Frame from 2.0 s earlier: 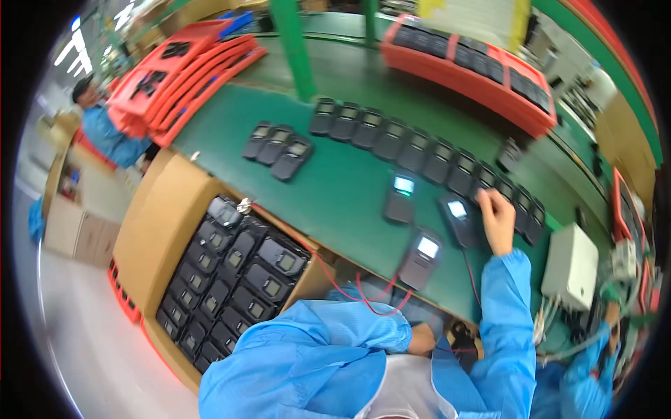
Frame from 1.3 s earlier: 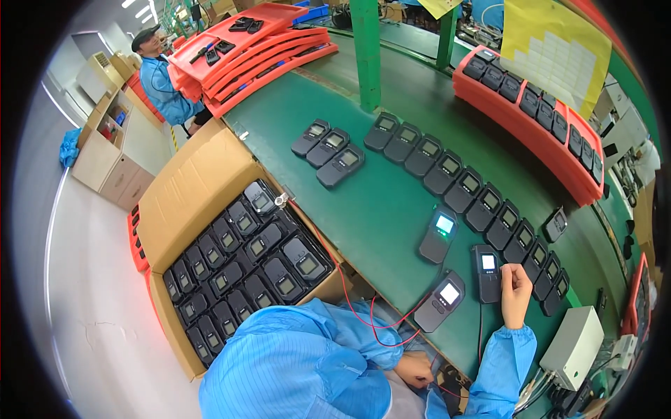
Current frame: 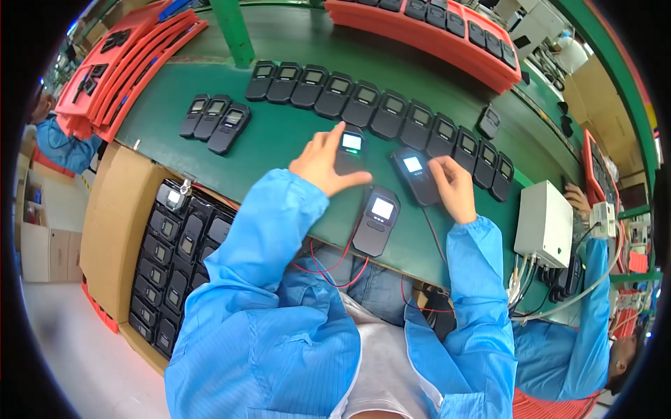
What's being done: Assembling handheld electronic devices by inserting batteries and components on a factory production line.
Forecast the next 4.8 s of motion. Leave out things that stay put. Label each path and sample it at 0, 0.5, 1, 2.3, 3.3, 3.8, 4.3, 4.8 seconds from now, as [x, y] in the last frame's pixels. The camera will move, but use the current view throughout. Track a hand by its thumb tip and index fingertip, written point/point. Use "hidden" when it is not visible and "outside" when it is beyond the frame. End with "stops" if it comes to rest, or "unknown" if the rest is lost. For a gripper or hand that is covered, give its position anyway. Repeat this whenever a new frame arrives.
black handheld device with screen: [350, 150] [364, 139] [425, 125] [396, 68] [428, 84] stops
black handheld device with screen: [229, 128] [229, 128] [229, 128] [229, 128] [279, 132] [388, 152] [383, 165] [272, 146]
green wired dummy battery pair: hidden hidden hidden [444, 146] [427, 150] [395, 179] hidden hidden
left hand: [363, 177]/[342, 124] [366, 176]/[345, 115] [419, 165]/[408, 103] [384, 80]/[385, 63] [282, 157]/[273, 125] [384, 181]/[392, 129] [385, 202]/[395, 147] [290, 147]/[273, 121]
right hand: [433, 165]/[432, 167] [424, 173]/[421, 166] [424, 165]/[405, 168] [454, 149]/[442, 147] [421, 160]/[425, 157] [390, 195]/[407, 176] [371, 213]/[376, 189] [428, 152]/[422, 151]

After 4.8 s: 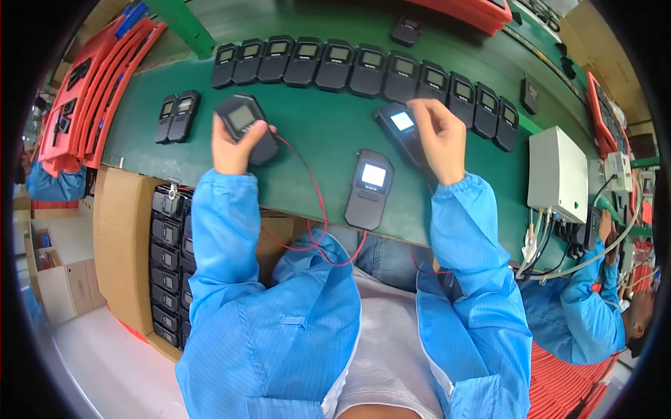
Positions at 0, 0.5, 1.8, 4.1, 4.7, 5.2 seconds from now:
black handheld device with screen: [406, 132] [406, 132] [406, 132] [405, 130] [417, 127] [400, 99]
black handheld device with screen: [247, 129] [267, 129] [306, 144] stops
black handheld device with screen: [166, 118] [166, 118] [167, 112] [221, 110] stops
black handheld device with screen: [183, 116] [183, 116] [188, 105] [251, 116] stops
left hand: [265, 126]/[244, 103] [298, 125]/[267, 90] [192, 107]/[170, 90] unknown
right hand: [419, 107]/[413, 106] [418, 109]/[414, 109] [425, 107]/[418, 109] [409, 125]/[417, 105] [418, 125]/[420, 122] [425, 83]/[405, 87]

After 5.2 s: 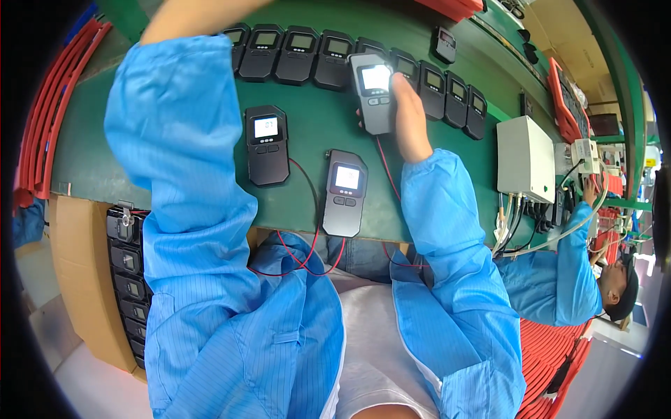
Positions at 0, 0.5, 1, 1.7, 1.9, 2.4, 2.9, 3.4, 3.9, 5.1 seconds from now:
black handheld device with screen: [374, 93] [388, 94] [386, 88] [378, 89] [378, 90] [387, 88] outside outside [381, 13] [381, 13]
black handheld device with screen: [174, 118] [174, 118] [174, 118] [174, 118] [174, 118] [174, 118] [173, 118] [172, 119] [172, 119] [379, 65]
left hand: outside [393, 71]/[360, 59] [394, 56]/[372, 52] [384, 56]/[353, 52] [382, 55]/[352, 52] [410, 70]/[384, 60] outside [302, 16]/outside [180, 115]/[172, 72] [371, 101]/[366, 27]
right hand: [399, 75]/[374, 78] [416, 78]/[380, 81] [388, 85]/[367, 113] [371, 94]/[361, 113] [367, 98]/[359, 114] [375, 92]/[371, 97] [389, 87]/[370, 92] [380, 109]/[359, 93] [383, 88]/[368, 83] [374, 109]/[378, 102]

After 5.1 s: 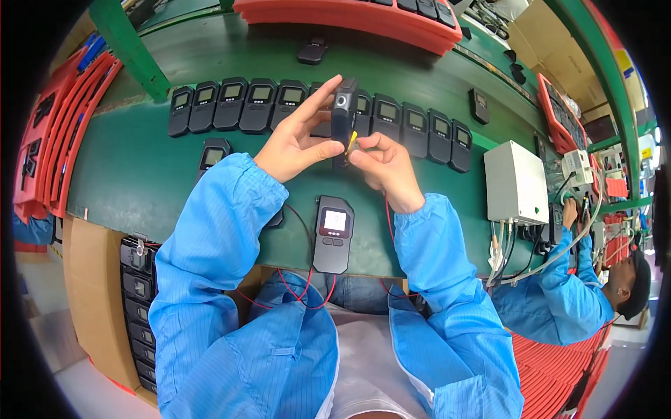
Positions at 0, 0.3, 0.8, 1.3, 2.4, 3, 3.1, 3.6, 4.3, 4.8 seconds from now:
black handheld device with screen: [333, 234] [333, 234] [333, 234] [333, 234] [314, 136] [322, 137] [318, 142] [296, 93] [296, 59] [296, 59]
black handheld device with screen: [344, 120] [350, 128] [350, 132] [393, 122] [374, 136] [365, 141] stops
black handheld device with screen: [213, 160] [213, 160] [213, 160] [213, 160] [213, 160] [213, 160] [213, 160] [212, 168] [212, 174] [198, 158]
yellow and green wired dummy battery pair: hidden hidden hidden hidden hidden hidden hidden [332, 153] [313, 166] [308, 168]
left hand: [345, 152]/[337, 82] [348, 158]/[343, 88] [349, 147]/[337, 82] [323, 228]/[343, 189] [307, 102]/[306, 88] [306, 103]/[308, 80] [313, 109]/[314, 80] [314, 101]/[301, 40] [221, 145]/[208, 115] [190, 182]/[181, 159]
right hand: [353, 157]/[356, 150] [353, 160]/[353, 153] [346, 154]/[351, 129] [395, 126]/[380, 125] [376, 135]/[378, 122] [351, 158]/[342, 140] [340, 173]/[318, 169] [333, 167]/[331, 150] [321, 179]/[315, 162] [317, 184]/[313, 165]

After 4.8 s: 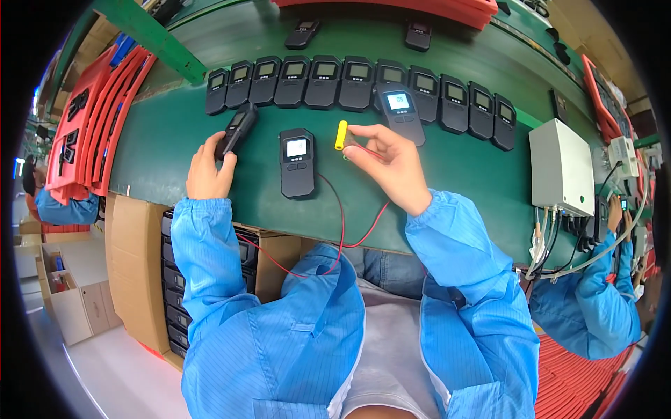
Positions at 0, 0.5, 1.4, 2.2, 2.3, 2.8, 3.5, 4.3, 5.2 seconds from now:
black handheld device with screen: [236, 132] [339, 126] [354, 105] [358, 139] [358, 140] [333, 135] [332, 129] stops
yellow and green wired dummy battery pair: [342, 136] [358, 126] hidden hidden hidden hidden hidden hidden hidden
left hand: [228, 154]/[219, 133] [338, 172]/[336, 131] [357, 164]/[329, 107] [252, 86]/[240, 64] [255, 88]/[242, 64] unknown
right hand: [351, 153]/[348, 133] [365, 143]/[362, 124] [354, 156]/[352, 141] [366, 150]/[366, 158] [364, 153]/[363, 159] [341, 146]/[337, 156] [353, 134]/[363, 100] stops

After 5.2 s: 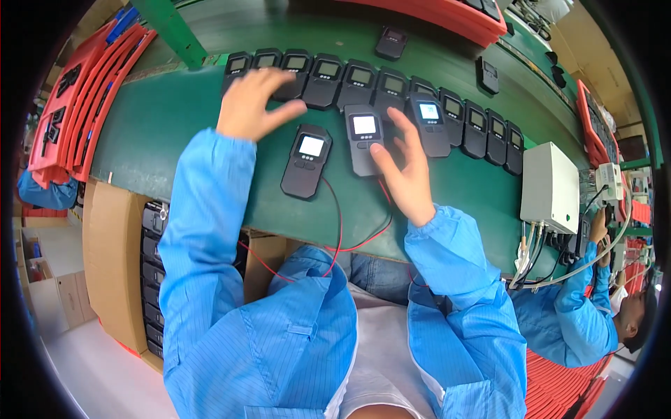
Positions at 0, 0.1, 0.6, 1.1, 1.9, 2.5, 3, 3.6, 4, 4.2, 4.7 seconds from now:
black handheld device with screen: [306, 161] [306, 161] [293, 128] [350, 150] [318, 9] [321, 28] stops
black handheld device with screen: [236, 71] [236, 71] [236, 71] [236, 71] [232, 70] [231, 69] [203, 105] [358, 110] [333, 114] [339, 117] [352, 125]
green wired dummy battery pair: hidden hidden hidden hidden [339, 208] [353, 180] [321, 176] [411, 127] [376, 123] [361, 136] [366, 148]
left hand: [301, 115]/[292, 73] [318, 157]/[308, 107] [302, 180]/[283, 117] [341, 190]/[332, 120] [317, 27]/outside [258, 69]/[248, 50] [207, 109]/[198, 88] [332, 94]/[360, 77] [324, 101]/[336, 71] [354, 140]/[340, 71] [366, 151]/[355, 79]
right hand: [379, 147]/[395, 110] [380, 149]/[397, 112] [352, 183]/[337, 167] [358, 177]/[341, 163] [345, 187]/[338, 188] [330, 208]/[316, 181] [338, 193]/[330, 157] [432, 126]/[399, 118] [386, 138]/[384, 117] [366, 157]/[370, 133] [358, 178]/[372, 149]

